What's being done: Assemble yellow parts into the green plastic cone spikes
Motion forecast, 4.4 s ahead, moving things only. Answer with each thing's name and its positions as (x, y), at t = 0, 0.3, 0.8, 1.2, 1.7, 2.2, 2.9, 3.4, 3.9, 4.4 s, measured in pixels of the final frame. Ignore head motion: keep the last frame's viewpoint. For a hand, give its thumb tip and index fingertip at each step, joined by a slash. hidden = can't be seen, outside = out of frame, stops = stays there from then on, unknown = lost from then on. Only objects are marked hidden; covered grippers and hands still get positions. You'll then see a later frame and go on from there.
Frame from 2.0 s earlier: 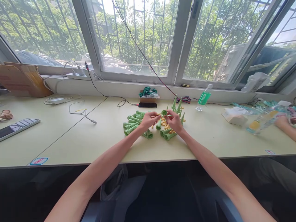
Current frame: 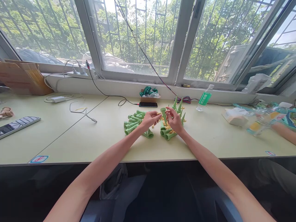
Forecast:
left hand: (164, 115)/(160, 118) (163, 115)/(159, 119) (165, 117)/(160, 121) (164, 116)/(161, 121) (166, 120)/(162, 124) (165, 122)/(162, 124) (163, 118)/(161, 121) (164, 117)/(160, 122) (164, 119)/(161, 123) (160, 117)/(157, 123)
right hand: (167, 113)/(165, 108) (165, 115)/(164, 108) (164, 117)/(163, 112) (164, 117)/(163, 114) (166, 114)/(169, 122) (165, 114)/(173, 122) (166, 113)/(165, 111) (164, 116)/(163, 116) stops

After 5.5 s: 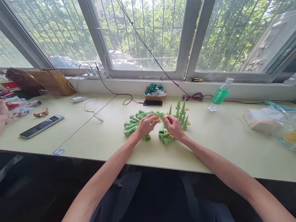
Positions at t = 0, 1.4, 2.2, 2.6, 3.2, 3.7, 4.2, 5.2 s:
left hand: (159, 121)/(159, 121) (161, 118)/(160, 122) (160, 118)/(160, 122) (162, 120)/(161, 121) (163, 121)/(161, 121) (164, 122)/(164, 122) (164, 122)/(164, 123) (164, 124)/(163, 126)
right hand: (163, 117)/(164, 122) (165, 121)/(166, 123) (166, 119)/(166, 123) (166, 119)/(166, 123) (166, 119)/(166, 115) (167, 118)/(167, 115) (168, 118)/(168, 118) (166, 119)/(171, 126)

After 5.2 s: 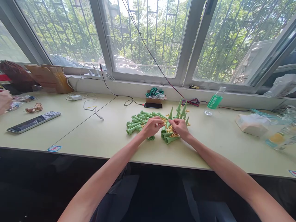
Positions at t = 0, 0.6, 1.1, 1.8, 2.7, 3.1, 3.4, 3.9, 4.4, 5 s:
green plastic cone spike: (168, 124) (166, 120) (166, 120) (168, 120) (168, 118) (167, 119) (168, 120) (168, 120) (169, 120) (169, 118)
left hand: (166, 124)/(164, 127) (165, 121)/(163, 125) (165, 122)/(162, 126) (165, 123)/(165, 125) (165, 116)/(162, 127) (166, 119)/(162, 127) (166, 121)/(161, 126) (167, 124)/(163, 126) (166, 125)/(165, 126) (165, 119)/(163, 126)
right hand: (168, 119)/(172, 127) (169, 119)/(167, 119) (168, 121)/(165, 121) (168, 120)/(168, 125) (169, 120)/(168, 121) (169, 120)/(166, 121) (169, 121)/(167, 123) (169, 120)/(169, 123) (168, 119)/(168, 124) (168, 120)/(167, 120)

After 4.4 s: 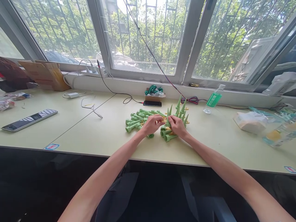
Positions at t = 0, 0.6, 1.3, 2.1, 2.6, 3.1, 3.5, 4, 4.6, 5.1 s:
left hand: (165, 123)/(164, 124) (164, 117)/(162, 124) (163, 117)/(162, 121) (164, 119)/(163, 121) (165, 120)/(165, 120) (165, 119)/(165, 120) (164, 116)/(161, 124) (165, 118)/(161, 124) (166, 122)/(163, 125) (165, 118)/(162, 125)
right hand: (167, 117)/(167, 122) (167, 118)/(166, 118) (165, 121)/(163, 118) (165, 120)/(166, 119) (167, 118)/(167, 122) (166, 119)/(167, 120) (166, 119)/(165, 118) (166, 121)/(163, 118) (167, 119)/(167, 124) (169, 117)/(167, 120)

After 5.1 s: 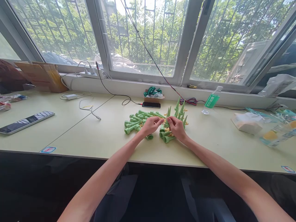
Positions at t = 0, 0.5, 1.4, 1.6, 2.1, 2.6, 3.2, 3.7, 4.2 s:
left hand: (164, 120)/(161, 126) (163, 116)/(161, 128) (163, 118)/(160, 125) (164, 119)/(160, 125) (164, 122)/(160, 126) (165, 122)/(164, 125) (163, 117)/(161, 128) (164, 119)/(160, 127) (167, 126)/(160, 128)
right hand: (168, 118)/(167, 122) (166, 120)/(166, 119) (164, 123)/(164, 118) (164, 123)/(164, 119) (164, 123)/(165, 124) (166, 120)/(166, 124) stops

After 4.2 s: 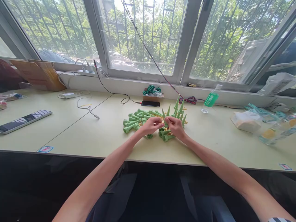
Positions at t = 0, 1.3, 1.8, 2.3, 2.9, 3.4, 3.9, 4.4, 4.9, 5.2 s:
left hand: (166, 124)/(159, 127) (165, 123)/(163, 126) (164, 119)/(161, 124) (163, 117)/(160, 124) (163, 120)/(159, 126) (163, 121)/(162, 124) (164, 122)/(164, 123) (163, 117)/(161, 124) (164, 119)/(160, 126) (165, 122)/(161, 125)
right hand: (165, 119)/(165, 123) (166, 117)/(167, 125) (168, 116)/(166, 120) (165, 120)/(162, 119) (165, 119)/(164, 120) (166, 118)/(164, 122) (166, 118)/(164, 122) (167, 117)/(166, 117) (166, 119)/(163, 117) (166, 118)/(163, 118)

